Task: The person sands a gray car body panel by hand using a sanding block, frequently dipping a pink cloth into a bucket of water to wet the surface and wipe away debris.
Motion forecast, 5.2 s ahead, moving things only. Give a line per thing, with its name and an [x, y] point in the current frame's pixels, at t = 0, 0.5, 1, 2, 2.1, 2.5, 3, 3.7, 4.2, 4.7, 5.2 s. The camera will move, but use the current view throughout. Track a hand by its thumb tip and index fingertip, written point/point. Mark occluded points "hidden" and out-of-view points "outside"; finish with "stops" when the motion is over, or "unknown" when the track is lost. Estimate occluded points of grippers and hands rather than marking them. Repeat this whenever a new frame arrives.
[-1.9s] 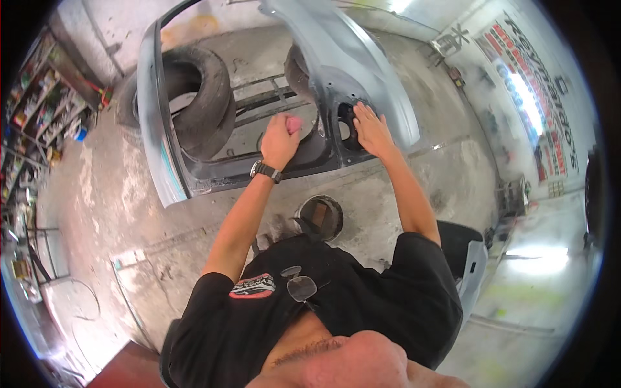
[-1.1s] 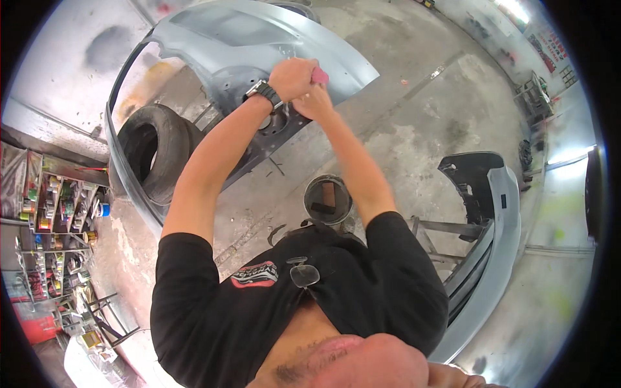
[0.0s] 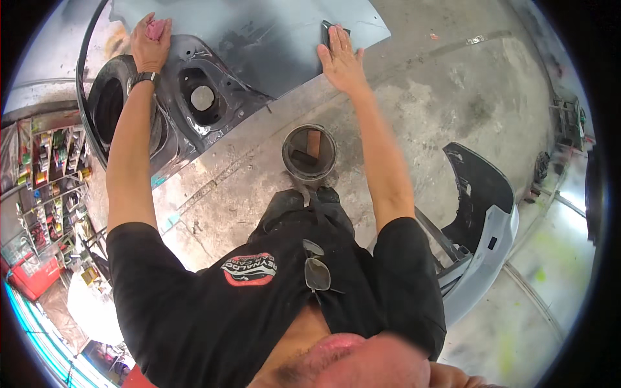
dark sanding block with sandpaper: [334, 35] [288, 70] [315, 67] [209, 22] [229, 58] [210, 32] [220, 24] [341, 36] [220, 36] [226, 50] [227, 55]
right hand: [315, 49]/[331, 28] [281, 90]/[283, 67] [307, 85]/[312, 63] [207, 46]/[202, 20] [238, 86]/[226, 59] [213, 54]/[206, 30] [216, 52]/[215, 22] [326, 53]/[339, 30] [217, 65]/[221, 37] [221, 77]/[225, 47] [228, 79]/[221, 55]

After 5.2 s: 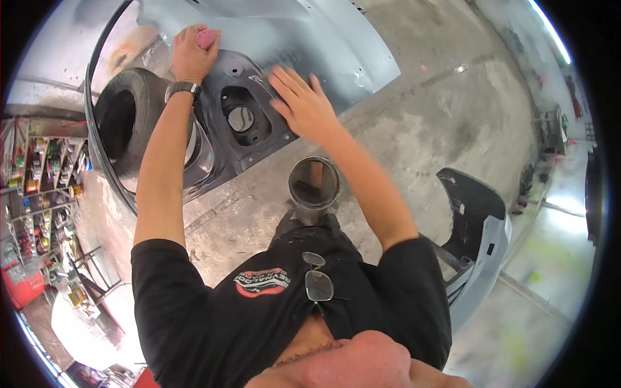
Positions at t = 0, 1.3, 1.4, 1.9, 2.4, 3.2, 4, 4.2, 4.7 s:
pink cloth: [205, 38] [205, 54] [205, 54] [206, 84] stops
dark sanding block with sandpaper: [279, 80] [388, 119] [388, 121] [346, 87] [288, 67] [309, 104] [317, 93] [310, 31] [308, 18]
left hand: [219, 35]/[204, 28] [313, 106]/[263, 88] [317, 112]/[266, 95] [220, 84]/[190, 72] [219, 74]/[184, 72] [216, 79]/[179, 78] [222, 85]/[184, 80] [222, 82]/[183, 76] [218, 81]/[181, 78]
right hand: [277, 103]/[273, 78] [399, 113]/[390, 124] [399, 115]/[389, 125] [347, 103]/[339, 79] [284, 85]/[269, 68] [317, 133]/[303, 108] [326, 117]/[314, 87] [309, 54]/[309, 29] [308, 32]/[311, 19]

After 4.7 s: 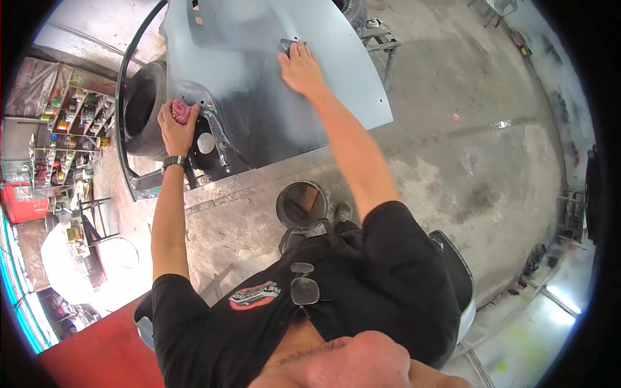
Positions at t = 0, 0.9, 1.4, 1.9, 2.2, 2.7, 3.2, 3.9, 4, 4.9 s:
dark sanding block with sandpaper: [292, 49] [271, 63] [287, 57] [249, 72] [266, 69] [231, 66] [256, 124] [278, 78] [269, 138] [299, 126]
right hand: [287, 64]/[297, 50] [274, 94]/[282, 67] [283, 73]/[286, 55] [249, 89]/[250, 62] [254, 85]/[260, 61] [224, 83]/[230, 58] [269, 149]/[257, 118] [267, 101]/[274, 71] [274, 148]/[271, 115] [295, 138]/[298, 115]

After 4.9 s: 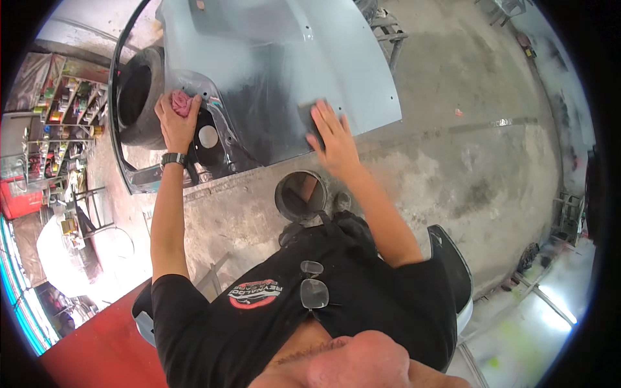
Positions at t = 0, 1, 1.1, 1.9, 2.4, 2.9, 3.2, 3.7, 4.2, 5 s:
pink cloth: [180, 103] [183, 99] [182, 100] [180, 96] [178, 98] [182, 96] [182, 97] [180, 95] [180, 92] [187, 87]
dark sanding block with sandpaper: [314, 117] [340, 106] [340, 105] [313, 32] [308, 29] [310, 39] [351, 137] [295, 147] [337, 104] [321, 61]
left hand: [199, 98]/[170, 90] [201, 95]/[173, 86] [200, 96]/[172, 87] [199, 93]/[172, 84] [194, 94]/[170, 84] [199, 93]/[174, 84] [199, 92]/[172, 84] [198, 89]/[171, 81] [199, 89]/[172, 81] [206, 83]/[177, 76]
right hand: [309, 130]/[315, 105] [329, 119]/[344, 98] [329, 119]/[344, 97] [302, 40]/[314, 25] [297, 44]/[308, 27] [298, 55]/[315, 33] [338, 155]/[353, 130] [299, 160]/[309, 137] [324, 117]/[343, 99] [314, 72]/[323, 54]

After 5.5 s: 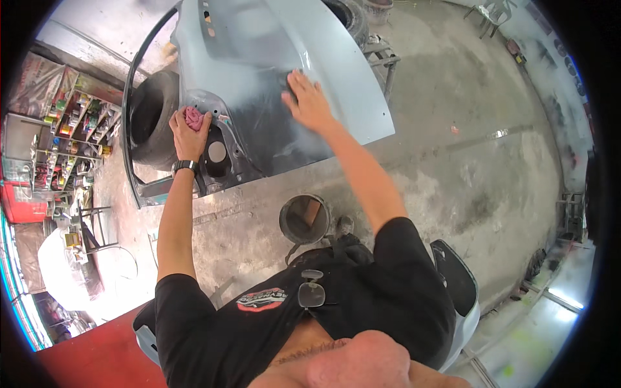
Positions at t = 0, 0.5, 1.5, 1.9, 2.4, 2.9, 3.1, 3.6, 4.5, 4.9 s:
pink cloth: [193, 118] [190, 126] [186, 129] [196, 116] [195, 119] [180, 138] [175, 141] [232, 113] [177, 113] [177, 120]
dark sanding block with sandpaper: [294, 84] [269, 118] [309, 95] [314, 71] [329, 98] [281, 110] [276, 129] [245, 91] [222, 64] [245, 94]
left hand: [209, 116]/[184, 107] [206, 123]/[181, 114] [203, 124]/[178, 116] [212, 113]/[186, 104] [211, 116]/[185, 108] [189, 134]/[174, 126] [181, 135]/[168, 126] [247, 96]/[243, 101] [180, 107]/[170, 106] [180, 110]/[173, 117]
right hand: [285, 96]/[290, 77] [269, 139]/[268, 109] [304, 107]/[312, 87] [308, 86]/[317, 68] [324, 110]/[330, 90] [274, 134]/[275, 102] [278, 152]/[273, 123] [276, 80]/[267, 92] [214, 76]/[215, 55] [248, 114]/[231, 92]

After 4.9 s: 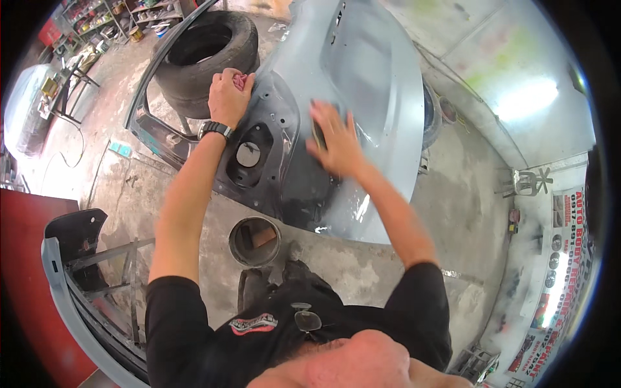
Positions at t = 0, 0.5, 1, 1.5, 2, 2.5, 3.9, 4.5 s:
dark sanding block with sandpaper: [322, 124] [320, 146] [319, 157] [322, 158] [322, 142] [326, 141] [321, 83] [320, 117]
right hand: [309, 143]/[312, 109] [315, 168]/[309, 135] [317, 172]/[310, 146] [315, 167]/[309, 138] [314, 156]/[308, 127] [318, 153]/[313, 126] [313, 95]/[316, 74] [314, 144]/[311, 113]

